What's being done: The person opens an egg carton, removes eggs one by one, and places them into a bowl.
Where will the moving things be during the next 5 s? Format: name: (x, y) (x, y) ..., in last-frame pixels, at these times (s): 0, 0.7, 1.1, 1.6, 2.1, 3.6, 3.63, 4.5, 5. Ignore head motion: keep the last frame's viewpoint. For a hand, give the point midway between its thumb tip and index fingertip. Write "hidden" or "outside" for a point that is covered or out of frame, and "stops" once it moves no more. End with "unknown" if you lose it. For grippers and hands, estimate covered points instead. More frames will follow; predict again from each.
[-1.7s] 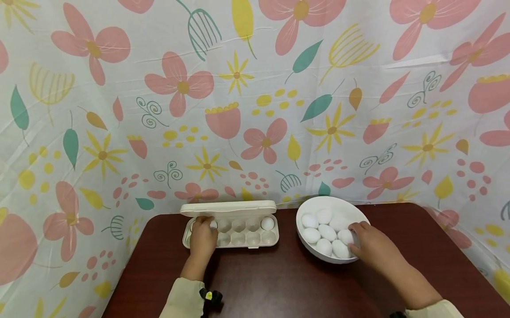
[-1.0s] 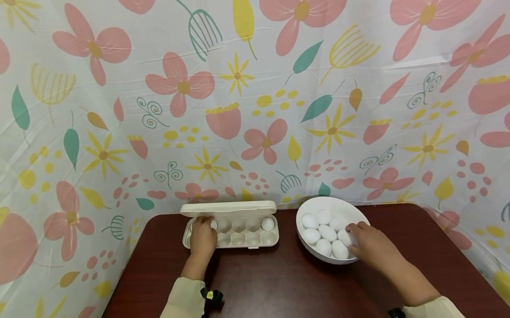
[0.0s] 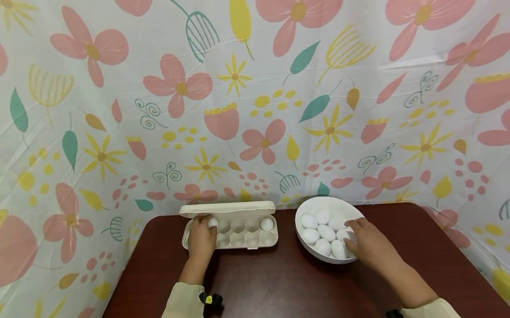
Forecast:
white egg: (212, 223) (219, 227) (230, 226) (240, 227) (253, 227) (280, 240) (280, 240) (282, 241) (285, 239)
left hand: (222, 222) (229, 223) (240, 224) (250, 224) (264, 225) (290, 236) (290, 236) (291, 238) (291, 234)
right hand: (353, 234) (343, 228) (331, 228) (318, 230) (305, 234) (291, 241) stops

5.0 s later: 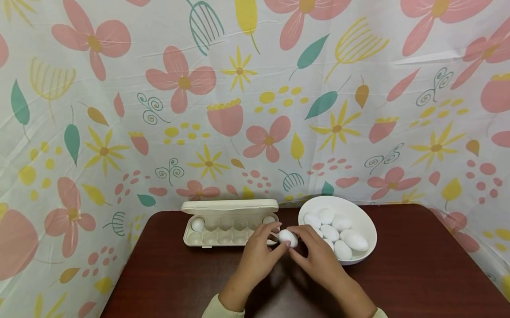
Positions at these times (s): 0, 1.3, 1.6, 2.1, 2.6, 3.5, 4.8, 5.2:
white egg: (288, 238) (315, 224) (316, 229) (316, 234) stops
left hand: (294, 233) (278, 219) (278, 218) (279, 220) (280, 220) (279, 221) (277, 217) (281, 220)
right hand: (296, 241) (322, 225) (322, 228) (323, 233) (322, 235) (321, 235) (319, 230) (318, 228)

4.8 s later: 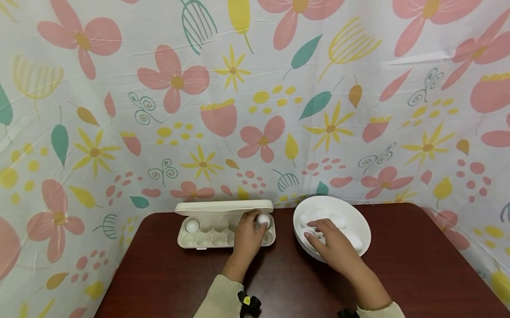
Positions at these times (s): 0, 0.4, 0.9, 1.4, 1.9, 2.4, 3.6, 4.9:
white egg: (263, 221) (267, 223) (270, 228) (272, 235) (276, 240) (275, 241) (275, 242) (298, 231)
left hand: (272, 218) (276, 221) (280, 226) (283, 232) (285, 236) (284, 237) (284, 238) (244, 228)
right hand: (314, 230) (313, 228) (306, 230) (293, 237) (285, 242) (284, 243) (284, 244) (307, 232)

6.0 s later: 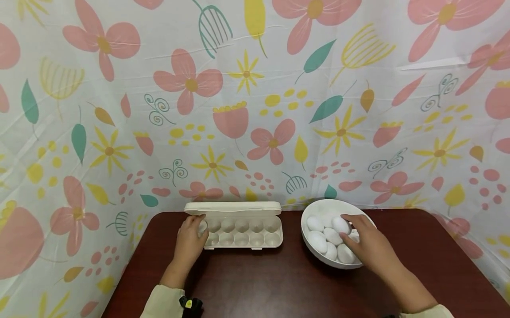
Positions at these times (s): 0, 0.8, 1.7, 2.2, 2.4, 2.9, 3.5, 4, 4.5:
white egg: (340, 225) (353, 224) (357, 226) (357, 226) (357, 226) (358, 226) stops
white egg: (202, 226) (202, 226) (201, 225) (202, 226) (202, 226) (202, 226) (201, 225) (203, 227) (215, 229)
left hand: (215, 222) (213, 225) (210, 223) (210, 223) (210, 223) (210, 223) (210, 224) (213, 225) (225, 229)
right hand: (350, 226) (363, 226) (366, 229) (365, 229) (365, 229) (365, 229) (364, 224) (360, 224) (354, 226)

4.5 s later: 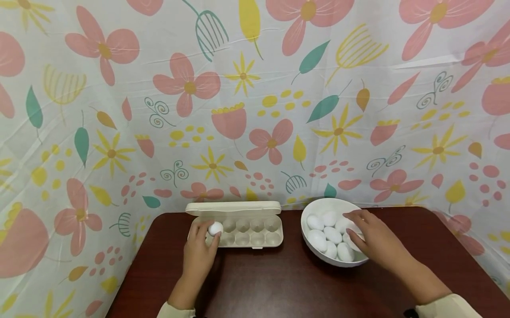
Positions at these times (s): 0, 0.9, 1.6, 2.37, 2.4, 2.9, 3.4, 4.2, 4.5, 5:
white egg: (215, 229) (244, 241) (273, 251) (285, 261) (285, 261) (286, 261) (286, 260) (304, 236) (310, 230) (320, 224)
left hand: (226, 229) (255, 240) (283, 251) (295, 259) (296, 260) (297, 259) (298, 259) (288, 253) (284, 252) (281, 252)
right hand: (353, 224) (329, 237) (306, 253) (295, 263) (295, 263) (293, 262) (294, 261) (312, 238) (318, 231) (329, 223)

